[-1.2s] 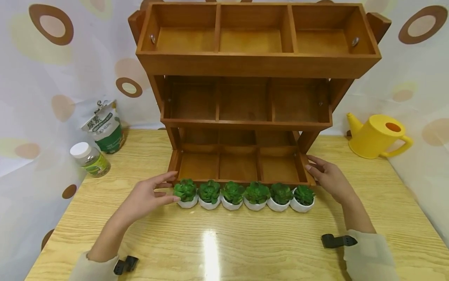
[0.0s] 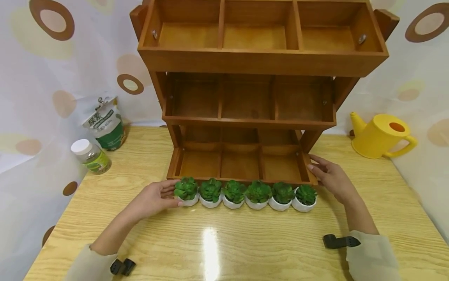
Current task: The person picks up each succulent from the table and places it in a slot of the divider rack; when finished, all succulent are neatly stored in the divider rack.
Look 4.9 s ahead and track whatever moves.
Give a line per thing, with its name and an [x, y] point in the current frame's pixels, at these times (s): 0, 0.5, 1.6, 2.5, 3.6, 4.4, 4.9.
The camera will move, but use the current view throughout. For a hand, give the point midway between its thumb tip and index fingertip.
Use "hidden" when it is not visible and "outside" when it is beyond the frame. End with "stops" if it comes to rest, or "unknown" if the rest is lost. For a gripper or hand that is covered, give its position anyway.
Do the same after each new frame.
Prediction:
green succulent in white pot: [187, 191] [187, 192] [186, 194] [179, 190] [183, 158] [195, 156] [201, 156]
left hand: [189, 188] [190, 189] [190, 191] [183, 186] [186, 157] [198, 155] [204, 155]

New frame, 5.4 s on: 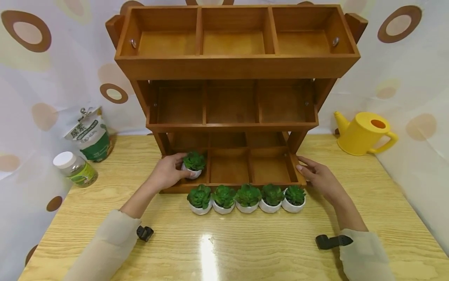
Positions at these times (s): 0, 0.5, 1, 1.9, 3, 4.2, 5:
green succulent in white pot: [200, 199] [200, 199] [200, 199] [200, 199] [200, 200] [200, 199] [210, 173]
left hand: [197, 162] [195, 164] [194, 163] [194, 194] [205, 195] [208, 195] [217, 172]

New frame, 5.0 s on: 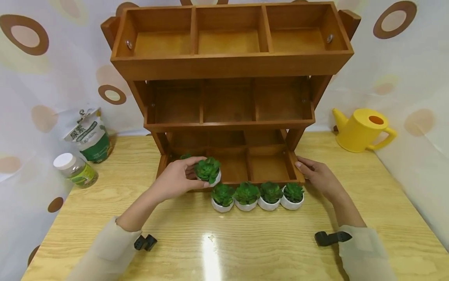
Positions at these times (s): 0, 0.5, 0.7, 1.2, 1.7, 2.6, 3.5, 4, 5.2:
green succulent in white pot: [208, 172] [217, 163] [220, 160] [227, 161] [233, 161] stops
left hand: [215, 171] [223, 162] [226, 159] [233, 160] [238, 159] [239, 160] [234, 156] [218, 167] [221, 196]

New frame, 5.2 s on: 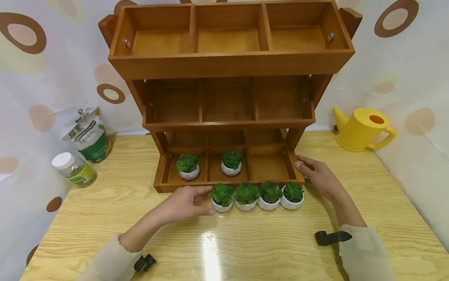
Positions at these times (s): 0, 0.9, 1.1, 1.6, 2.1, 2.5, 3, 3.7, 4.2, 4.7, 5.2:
green succulent in white pot: [222, 197] [222, 197] [222, 198] [223, 199] [223, 200] [220, 200] [219, 189] [230, 172] [235, 165] [240, 162] [251, 160]
left hand: [220, 196] [225, 194] [225, 194] [227, 196] [230, 197] [227, 198] [223, 187] [233, 171] [237, 163] [241, 161] [254, 160]

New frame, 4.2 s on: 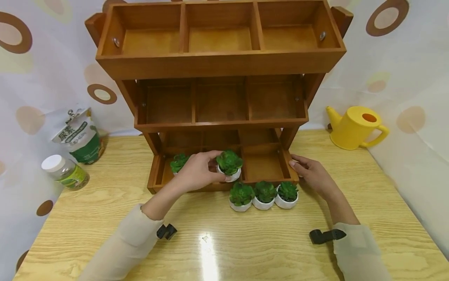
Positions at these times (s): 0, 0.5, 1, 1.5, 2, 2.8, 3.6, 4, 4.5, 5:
green succulent in white pot: [229, 165] [234, 162] [245, 160] [257, 159] [268, 159] stops
left hand: [231, 163] [235, 161] [249, 159] [261, 158] [271, 158] [273, 161] [274, 158] [273, 156] [258, 160] [243, 170]

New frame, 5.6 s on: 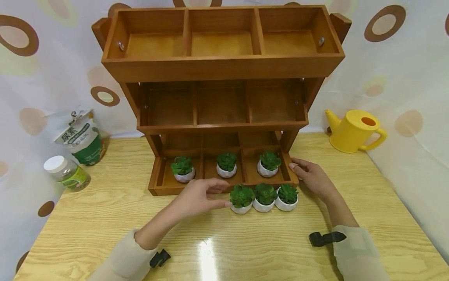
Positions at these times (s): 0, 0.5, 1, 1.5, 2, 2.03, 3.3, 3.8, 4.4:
green succulent in white pot: [241, 199] [241, 199] [242, 199] [241, 200] [243, 204] [243, 205] [238, 201] [233, 192] [217, 173]
left hand: [236, 192] [238, 196] [242, 196] [243, 196] [247, 200] [248, 200] [244, 198] [238, 189] [222, 173]

